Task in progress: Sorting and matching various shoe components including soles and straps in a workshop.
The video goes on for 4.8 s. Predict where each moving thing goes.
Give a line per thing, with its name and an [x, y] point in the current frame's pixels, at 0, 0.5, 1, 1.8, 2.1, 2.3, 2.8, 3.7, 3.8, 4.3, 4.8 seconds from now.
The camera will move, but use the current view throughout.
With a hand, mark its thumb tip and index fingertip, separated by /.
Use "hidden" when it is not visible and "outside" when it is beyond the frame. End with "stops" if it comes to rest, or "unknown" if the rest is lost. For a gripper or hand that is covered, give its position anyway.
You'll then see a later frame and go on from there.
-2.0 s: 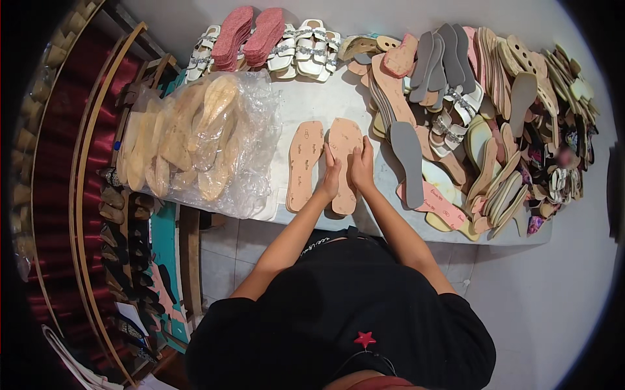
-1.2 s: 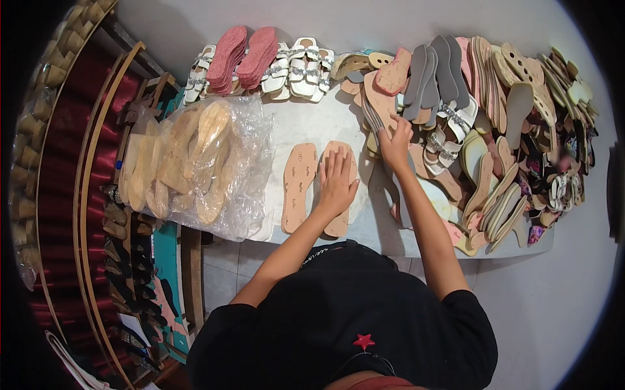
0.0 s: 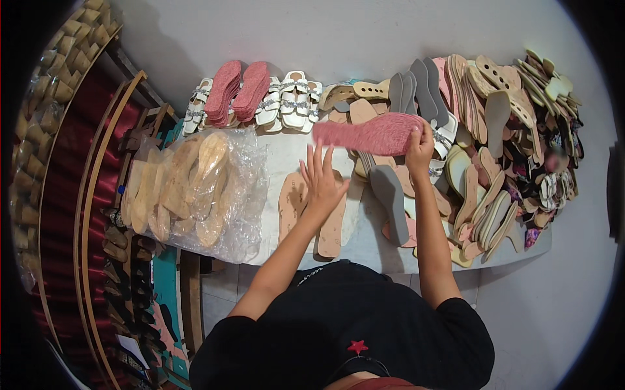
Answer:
pink textured insole: [371, 135] [340, 121] [255, 86] stops
stack of tan and grey insoles: [390, 203] [390, 203] [390, 203] [390, 203] [390, 196] [391, 198] [357, 191] [335, 208] [334, 209] [350, 208] [351, 210]
left hand: [349, 181]/[332, 148] [335, 157]/[315, 130] [269, 104]/[255, 97] [260, 93]/[242, 86] [284, 82]/[263, 78] [315, 96]/[297, 88] [337, 179]/[338, 177] [305, 218]/[287, 196] [305, 220]/[288, 196] [303, 220]/[288, 196] [328, 227]/[328, 216]
right hand: [417, 127]/[418, 118] [403, 111]/[387, 104] [327, 132]/[324, 129] [349, 152]/[348, 149] [378, 176]/[393, 165] [385, 206]/[407, 185] [360, 191]/[367, 181] [331, 219]/[360, 193] [331, 220]/[361, 193] [347, 214]/[356, 202] [346, 217]/[352, 210]

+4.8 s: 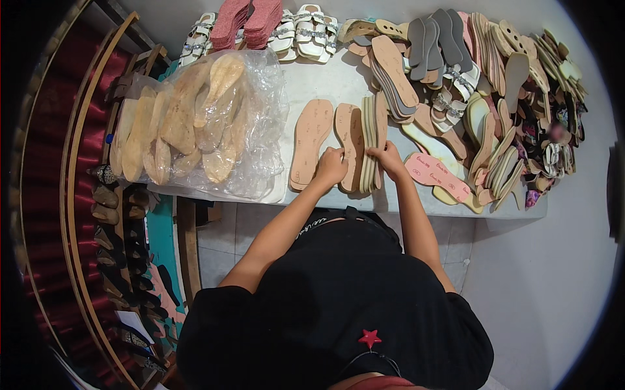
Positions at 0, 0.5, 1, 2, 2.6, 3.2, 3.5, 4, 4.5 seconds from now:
stack of tan and grey insoles: [373, 142] [366, 143] [394, 149] [416, 161] stops
tan printed insole: hidden hidden hidden [413, 153] [370, 142] [354, 148] stops
left hand: [345, 161]/[344, 150] [354, 164]/[354, 149] [378, 173]/[377, 156] [319, 151]/[303, 130] [319, 152]/[302, 130] [313, 143]/[297, 127] [304, 129]/[298, 124] [311, 170]/[295, 147] [319, 201]/[318, 166]
right hand: [367, 150]/[371, 143] [358, 155]/[383, 143] [378, 166]/[407, 150] [405, 171]/[426, 166] [358, 153]/[380, 148] [332, 140]/[346, 121] [322, 130]/[333, 119] [322, 150]/[325, 149] [309, 110]/[317, 95]

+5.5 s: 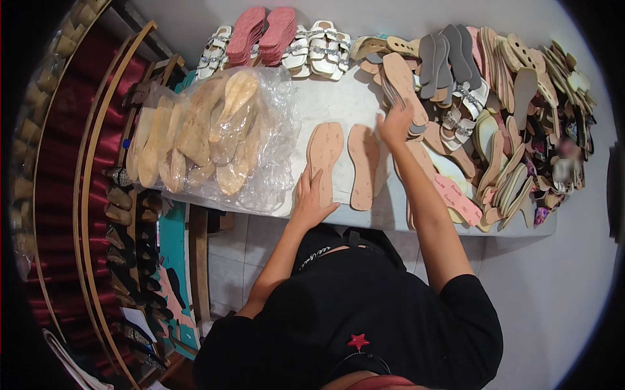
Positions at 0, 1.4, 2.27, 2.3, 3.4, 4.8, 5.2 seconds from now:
tan printed insole: [404, 88] [328, 163] stops
tan insole with grey back: hidden [408, 96] [407, 92] [407, 92] [384, 118] [369, 139] [378, 141]
left hand: [336, 205]/[321, 170] [318, 171]/[309, 161] [339, 174]/[318, 140] [337, 174]/[317, 140] [368, 136]/[369, 133] [363, 143]/[372, 142] [376, 148]/[366, 133]
right hand: [378, 115]/[397, 99] [327, 195]/[334, 180] [397, 119]/[424, 106] [397, 121]/[423, 108] [393, 142]/[380, 134] [364, 172]/[378, 151] [368, 170]/[375, 156]

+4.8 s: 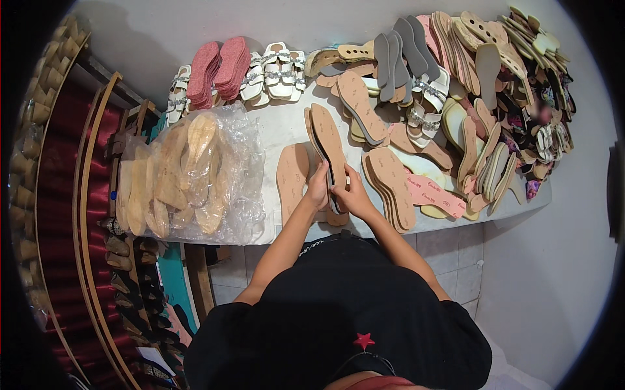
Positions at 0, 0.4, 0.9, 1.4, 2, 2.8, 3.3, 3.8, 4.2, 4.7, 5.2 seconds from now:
tan insole with grey back: [329, 156] [339, 157] [346, 153] [334, 164] [324, 162] [313, 172] [270, 161] [267, 171] [288, 176] [288, 180] [326, 185]
tan insole with grey back: hidden [330, 150] [318, 158] [331, 156] [351, 154] [347, 162] [300, 182] [284, 194] stops
tan insole with grey back: hidden hidden hidden hidden hidden [368, 154] [328, 177] [319, 188] [359, 165] [336, 179] hidden
left hand: [327, 160]/[337, 156] [339, 164]/[328, 149] [319, 163]/[326, 156] [325, 164]/[344, 162] [329, 167]/[335, 159] [316, 170]/[317, 162] [291, 183]/[287, 176] [292, 198]/[279, 186] [292, 202]/[277, 188] [295, 182]/[294, 177] [321, 185]/[322, 182]
right hand: [332, 189]/[344, 164] [336, 186]/[343, 169] [343, 184]/[350, 166] [330, 195]/[351, 167] [340, 191]/[363, 173] [353, 186]/[355, 174] [322, 196]/[319, 188] [319, 202]/[318, 196] [350, 189]/[355, 175] [329, 204]/[352, 175] [337, 186]/[337, 183]

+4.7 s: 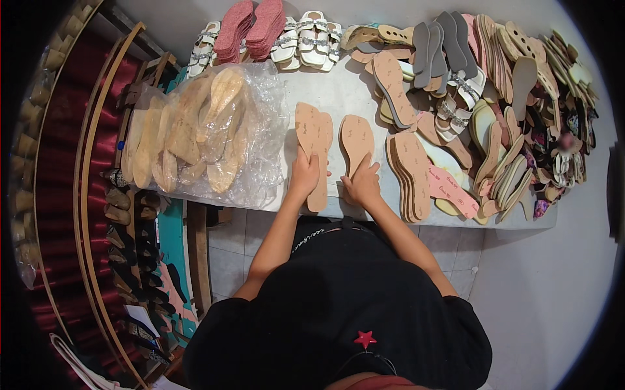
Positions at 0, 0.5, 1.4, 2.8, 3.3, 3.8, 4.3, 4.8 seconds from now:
tan insole with grey back: [310, 148] [346, 160] [352, 158] [354, 161] [349, 162] stops
tan printed insole: [394, 89] [394, 89] [394, 89] [394, 89] [394, 89] [394, 89] [392, 86] [333, 114]
left hand: [316, 152]/[315, 147] [341, 160]/[342, 157] [348, 170]/[344, 151] [328, 150]/[305, 121] [343, 169]/[326, 144] [354, 181]/[339, 156] [354, 180]/[341, 158] [344, 129]/[338, 115]
right hand: [345, 180]/[374, 155] [356, 163]/[357, 160] [365, 162]/[370, 153] [363, 153]/[374, 143] [359, 160]/[367, 153] [372, 136]/[389, 119] [392, 114]/[405, 95] [355, 152]/[352, 132]

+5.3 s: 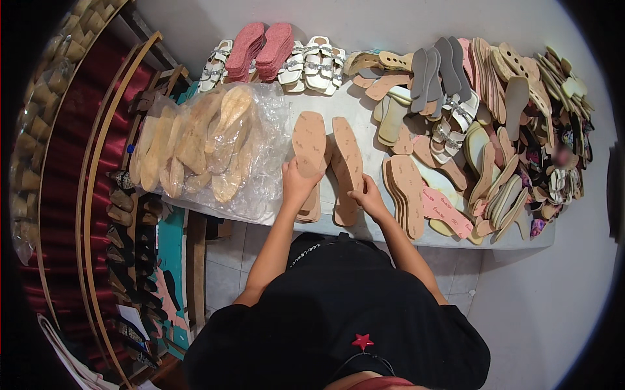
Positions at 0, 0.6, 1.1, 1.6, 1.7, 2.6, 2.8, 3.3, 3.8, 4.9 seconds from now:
tan printed insole: [309, 156] [309, 175] [309, 175] [309, 175] [309, 175] hidden hidden hidden hidden hidden
tan printed insole: [348, 161] [383, 151] [384, 154] [346, 164] [332, 166] [312, 175] [313, 174] [313, 169] stops
bunch of grey-backed insoles: [426, 79] [426, 79] [426, 79] [426, 79] [426, 79] [426, 79] [426, 79] [426, 79] [425, 73] [357, 128]
left hand: [322, 173]/[301, 157] [352, 196]/[333, 183] [357, 194]/[332, 170] [342, 167]/[338, 165] [326, 168]/[323, 165] [323, 184]/[309, 157] [321, 182]/[312, 157] [340, 175]/[328, 150] [350, 174]/[343, 154] [350, 133]/[367, 134]
right hand: [349, 192]/[356, 175] [369, 183]/[374, 178] [370, 189]/[378, 181] [337, 205]/[354, 180] [328, 205]/[344, 179] [338, 187]/[360, 161] [336, 187]/[358, 163] [403, 114]/[428, 101] [418, 95]/[436, 86] [362, 176]/[374, 161]

